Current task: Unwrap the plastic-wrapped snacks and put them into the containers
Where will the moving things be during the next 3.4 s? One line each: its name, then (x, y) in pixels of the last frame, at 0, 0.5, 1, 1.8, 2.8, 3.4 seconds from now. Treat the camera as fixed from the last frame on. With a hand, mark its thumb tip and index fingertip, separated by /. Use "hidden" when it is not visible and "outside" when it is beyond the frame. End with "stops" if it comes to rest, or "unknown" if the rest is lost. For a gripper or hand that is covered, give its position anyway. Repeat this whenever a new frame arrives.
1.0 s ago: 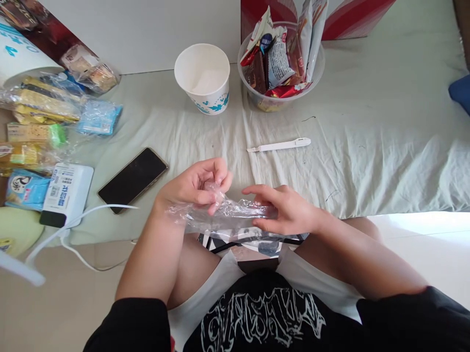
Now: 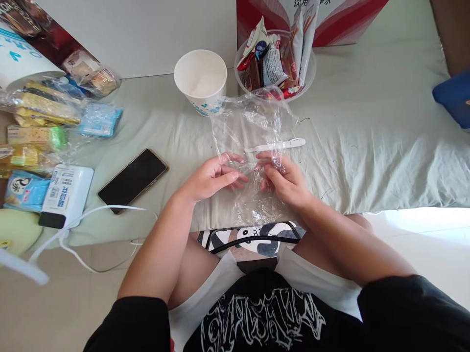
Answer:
clear plastic wrap: (253, 158) (248, 162) (248, 176) (257, 172) (255, 168) (276, 149)
left hand: (245, 175)/(244, 165) (231, 164)/(229, 163) (225, 167)/(222, 173) (242, 169)/(238, 154) (232, 163)/(229, 168) (244, 160)/(237, 153)
right hand: (259, 165)/(252, 159) (257, 164)/(251, 162) (264, 167)/(266, 174) (270, 154)/(279, 128) (276, 155)/(280, 166) (279, 155)/(287, 156)

